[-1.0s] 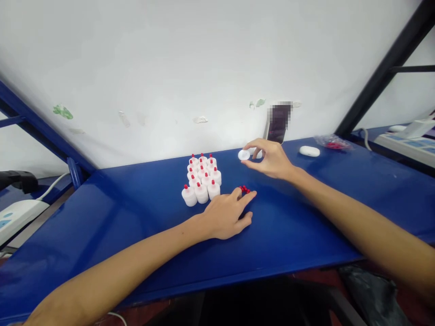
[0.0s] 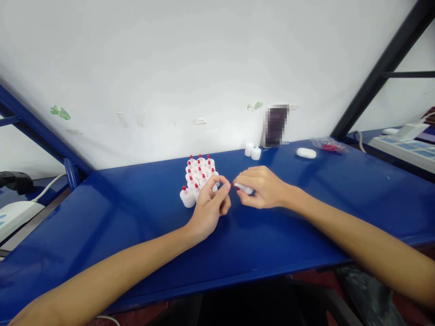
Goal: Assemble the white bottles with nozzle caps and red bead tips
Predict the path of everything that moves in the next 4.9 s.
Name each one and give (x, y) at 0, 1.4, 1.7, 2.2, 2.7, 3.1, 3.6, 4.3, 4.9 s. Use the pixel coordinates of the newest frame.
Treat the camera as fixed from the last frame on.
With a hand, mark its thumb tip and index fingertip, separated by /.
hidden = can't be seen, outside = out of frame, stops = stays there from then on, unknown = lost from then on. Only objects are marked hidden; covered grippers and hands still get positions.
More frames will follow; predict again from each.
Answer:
white nozzle cap: (245, 188) (250, 185) (248, 180) (245, 173) (222, 189) stops
white nozzle cap: (256, 152) (256, 152) (256, 152) (256, 152) (256, 152) (256, 152) (256, 152) (247, 162) (240, 187)
red bead tip: (232, 184) (241, 183) (241, 178) (241, 169) (224, 183) stops
left hand: (232, 183)/(229, 187) (258, 233)/(230, 236) (263, 244)/(232, 242) (264, 252)/(238, 249) (264, 254)/(245, 254) (259, 240)/(244, 248) (247, 223)/(250, 207) (239, 212)/(245, 214) (231, 195)/(233, 188)
right hand: (240, 190)/(241, 193) (236, 187)/(252, 194) (238, 179)/(252, 189) (238, 173)/(241, 179) (221, 189)/(220, 187) (243, 171)/(247, 176) (259, 156)/(261, 146) (243, 166)/(245, 158) (241, 189)/(240, 193)

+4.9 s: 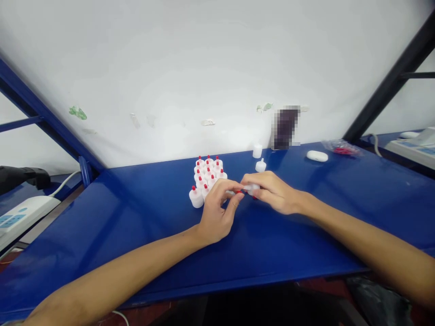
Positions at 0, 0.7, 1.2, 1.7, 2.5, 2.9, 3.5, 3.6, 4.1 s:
white nozzle cap: (252, 188) (252, 193) (254, 195) (255, 184) (257, 171) (255, 167) (230, 186) stops
red bead tip: (242, 190) hidden hidden hidden hidden hidden (231, 179) stops
left hand: (241, 197)/(243, 189) (242, 199)/(250, 198) (245, 206)/(249, 210) (244, 201)/(246, 198) (259, 235)/(238, 244) (261, 238)/(239, 245) (260, 244)/(251, 248) (260, 243)/(250, 248) (256, 225)/(258, 220)
right hand: (251, 190)/(249, 195) (255, 196)/(256, 200) (242, 208)/(246, 211) (240, 199)/(227, 205) (250, 170)/(252, 175) (249, 169)/(251, 168) (228, 184)/(226, 184) (228, 185)/(226, 184) (254, 161)/(260, 166)

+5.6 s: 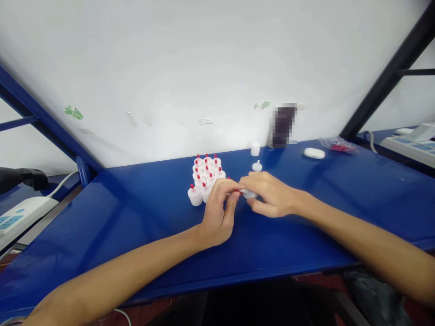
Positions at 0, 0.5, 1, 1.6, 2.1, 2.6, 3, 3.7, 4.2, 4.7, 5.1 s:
white nozzle cap: (249, 193) (255, 198) (253, 197) (256, 183) (257, 173) (229, 182) stops
white nozzle cap: (257, 167) (257, 167) (257, 167) (257, 167) (257, 167) (257, 167) (257, 167) (258, 162) (253, 186) (252, 194) (246, 189)
red bead tip: (240, 190) hidden hidden hidden (251, 171) (227, 175) stops
left hand: (236, 196)/(243, 189) (242, 202)/(250, 200) (243, 201)/(248, 198) (260, 239)/(260, 241) (261, 241)/(261, 244) (262, 240)/(262, 244) (256, 223)/(259, 214) (247, 210)/(254, 211) (238, 186)/(241, 186) (238, 188)/(243, 188) (243, 197)/(247, 183)
right hand: (250, 200)/(248, 201) (255, 205)/(254, 205) (250, 204)/(254, 206) (255, 172)/(267, 186) (251, 166)/(254, 176) (226, 181)/(225, 179) (258, 155)/(261, 162) (256, 166)/(258, 165) (248, 194)/(252, 186) (249, 200)/(253, 195) (241, 194)/(240, 194)

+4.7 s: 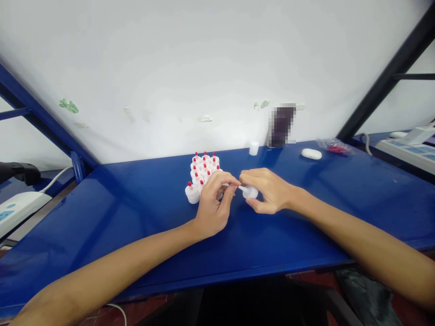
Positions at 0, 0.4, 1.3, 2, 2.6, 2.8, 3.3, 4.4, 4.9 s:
white nozzle cap: (249, 192) (244, 187) (243, 197) (239, 221) (225, 215) (219, 212) (207, 207) stops
white nozzle cap: (254, 145) (254, 145) (254, 145) (254, 145) (253, 145) (259, 138) (258, 157) hidden (243, 209)
red bead tip: (238, 186) (241, 186) (246, 187) hidden hidden hidden (207, 200) stops
red bead tip: hidden hidden hidden hidden hidden hidden hidden (231, 202) (236, 210)
left hand: (236, 187)/(241, 186) (241, 196)/(245, 182) (241, 199)/(242, 195) (247, 228)/(243, 216) (218, 216)/(228, 205) (212, 212)/(221, 203) (253, 210)/(254, 191) (229, 209)/(231, 206) (237, 215)/(234, 227)
right hand: (247, 199)/(251, 193) (239, 193)/(237, 193) (241, 203)/(249, 190) (255, 157)/(255, 159) (248, 146)/(250, 144) (254, 139)/(256, 141) (255, 158)/(254, 162) (236, 206)/(234, 211) (243, 203)/(236, 204)

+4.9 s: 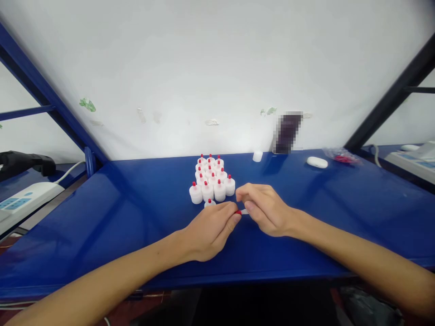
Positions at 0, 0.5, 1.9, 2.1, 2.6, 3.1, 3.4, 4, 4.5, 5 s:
white nozzle cap: (245, 211) (243, 216) (211, 202) stops
white nozzle cap: (258, 154) (258, 154) (264, 149) (264, 155) (259, 154) (253, 159) (249, 161) (244, 193) (233, 189) (227, 197)
red bead tip: (239, 212) hidden hidden hidden (207, 197) stops
red bead tip: hidden hidden (253, 198) (253, 198) hidden hidden hidden (226, 193) (220, 189) (217, 197)
left hand: (240, 217)/(236, 228) (238, 218)/(234, 232) (210, 195)/(202, 199) (235, 215)/(238, 209) (254, 207)/(251, 198) (248, 206)/(245, 197) (246, 207)/(243, 207) (228, 198)/(227, 195) (221, 193)/(222, 189) (217, 198)/(214, 198)
right hand: (246, 205)/(239, 206) (243, 215)/(235, 215) (259, 152)/(262, 150) (257, 151)/(259, 151) (256, 159)/(255, 151) (252, 165)/(251, 154) (250, 167)/(246, 158) (245, 202)/(242, 191) (235, 201)/(235, 185) (227, 211)/(222, 193)

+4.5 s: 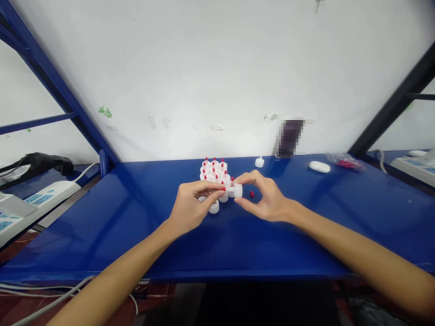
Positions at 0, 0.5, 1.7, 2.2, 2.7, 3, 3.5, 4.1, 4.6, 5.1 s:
white nozzle cap: (236, 190) (230, 198) (223, 227) (213, 197) (213, 200) (212, 203) (210, 202) (210, 202) (210, 202) hidden
white nozzle cap: (260, 161) (260, 161) (260, 161) (260, 161) (259, 162) (259, 168) (253, 172) (258, 164) (259, 167) (244, 199)
white nozzle cap: (259, 165) (259, 165) (259, 165) (259, 165) (258, 165) (258, 171) (250, 179) stops
red bead tip: (224, 189) (221, 197) (214, 224) (210, 186) (210, 193) (210, 196) (209, 196) (209, 196) (209, 196) hidden
red bead tip: (251, 194) (251, 194) (251, 194) (251, 194) (251, 194) (251, 194) (251, 194) hidden hidden (220, 198)
left hand: (224, 193)/(225, 190) (220, 198)/(217, 197) (215, 223)/(203, 238) (209, 194)/(198, 203) (212, 197)/(201, 203) (211, 198)/(202, 201) (257, 215)/(259, 202) (256, 198)/(251, 186) (254, 196)/(249, 195) (219, 202)/(221, 202)
right hand: (237, 201)/(237, 186) (229, 210)/(225, 193) (220, 240)/(221, 222) (262, 161)/(262, 158) (257, 167)/(261, 160) (257, 171)/(260, 167) (249, 176)/(252, 174) (254, 169)/(254, 168) (258, 171)/(258, 174) (238, 206)/(240, 197)

